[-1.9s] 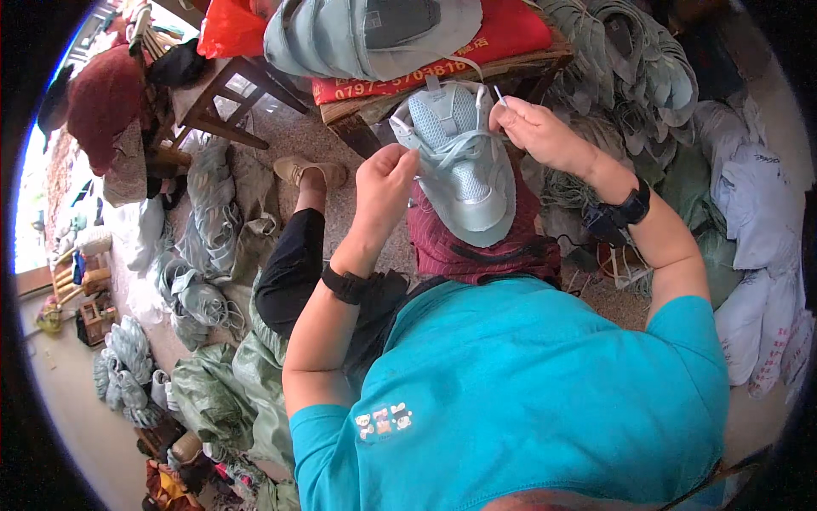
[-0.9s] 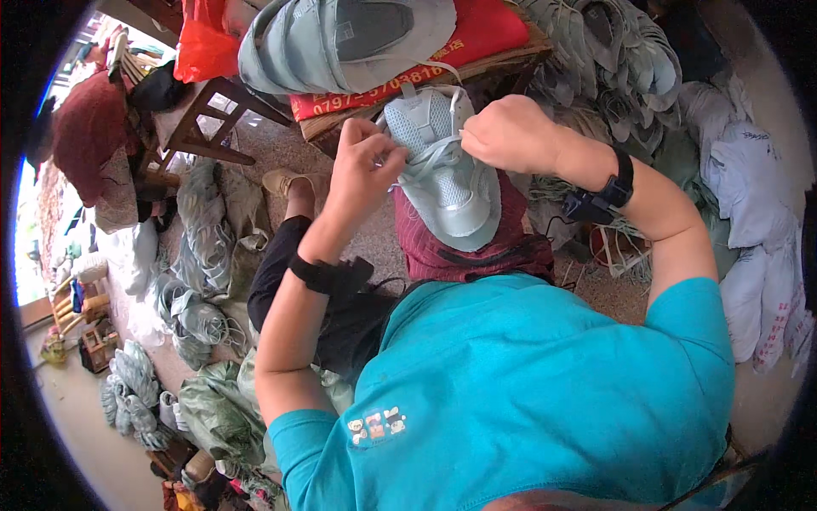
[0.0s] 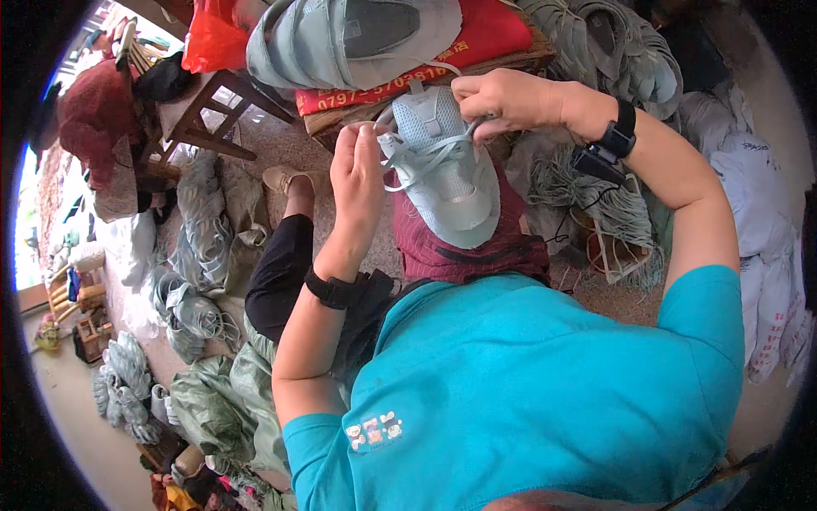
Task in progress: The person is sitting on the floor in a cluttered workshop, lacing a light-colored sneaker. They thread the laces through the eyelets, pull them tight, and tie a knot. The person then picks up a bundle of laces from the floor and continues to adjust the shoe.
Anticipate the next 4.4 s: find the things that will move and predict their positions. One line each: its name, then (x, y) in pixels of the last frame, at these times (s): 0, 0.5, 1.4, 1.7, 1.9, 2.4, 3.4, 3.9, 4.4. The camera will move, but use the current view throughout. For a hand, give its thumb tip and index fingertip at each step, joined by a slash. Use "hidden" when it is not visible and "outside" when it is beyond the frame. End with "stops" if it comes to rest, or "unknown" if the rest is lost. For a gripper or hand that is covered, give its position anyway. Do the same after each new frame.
light grey flat shoelace: (429, 155) (431, 157) (436, 149) (436, 151) (437, 151) (437, 153) (442, 153) (445, 147) (440, 146)
left hand: (367, 128)/(384, 133) (392, 140)/(402, 133) (417, 144)/(410, 130) (421, 145)/(410, 134) (421, 145)/(410, 133) (419, 138)/(408, 130) (412, 148)/(405, 144) (423, 140)/(417, 135) (423, 143)/(414, 134)
right hand: (483, 137)/(476, 118) (432, 132)/(444, 140) (455, 121)/(434, 115) (448, 121)/(427, 105) (452, 125)/(434, 108) (440, 130)/(430, 120) (385, 318)/(378, 311) (451, 119)/(453, 110) (437, 126)/(451, 117)

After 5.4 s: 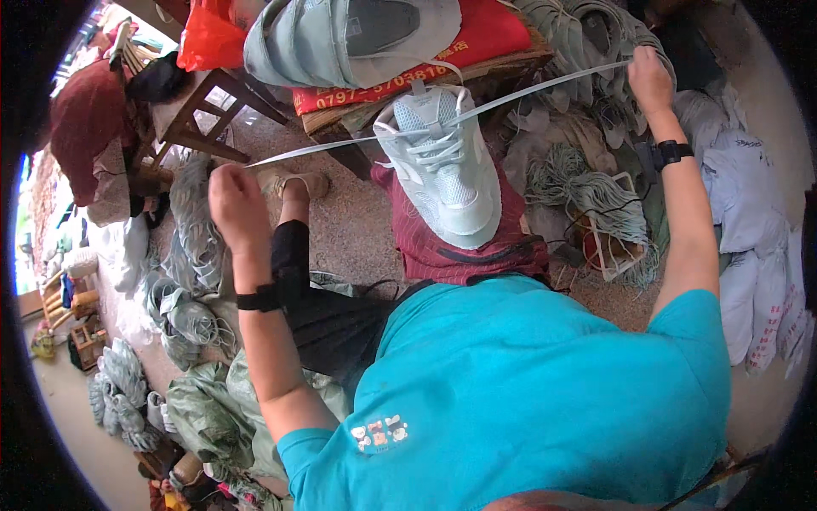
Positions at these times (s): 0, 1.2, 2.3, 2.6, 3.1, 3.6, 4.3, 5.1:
left hand: (249, 166)/(245, 164) (400, 164)/(391, 162) (333, 133)/(350, 153) (370, 177)/(369, 202) (227, 168)/(236, 158) (210, 217)/(219, 210) (386, 155)/(391, 160) (398, 147)/(388, 144)
right hand: (628, 58)/(630, 52) (460, 146)/(456, 130) (452, 125)/(454, 111) (457, 115)/(459, 106) (506, 83)/(502, 79) (588, 92)/(581, 87) (468, 116)/(471, 110) (480, 120)/(462, 104)

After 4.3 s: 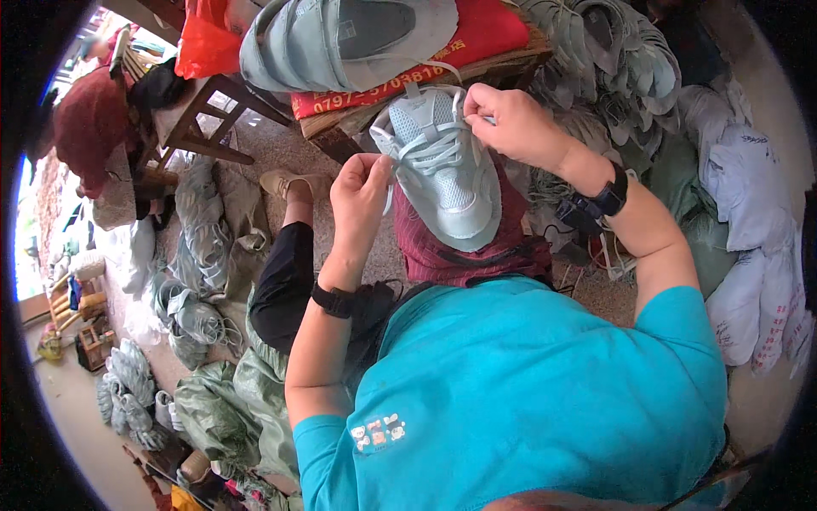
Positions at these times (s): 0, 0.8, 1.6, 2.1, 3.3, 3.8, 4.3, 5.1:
left hand: (385, 158)/(390, 163) (397, 150)/(386, 147) (395, 139)/(388, 145) (341, 58)/(364, 63) (372, 149)/(385, 159) (380, 146)/(386, 161) (371, 143)/(369, 127) (401, 104)/(403, 108)
right hand: (467, 117)/(470, 111) (479, 120)/(460, 105) (447, 109)/(458, 108) (398, 111)/(387, 114) (483, 100)/(479, 99) (476, 110)/(482, 109) (471, 104)/(463, 92) (417, 79)/(424, 85)

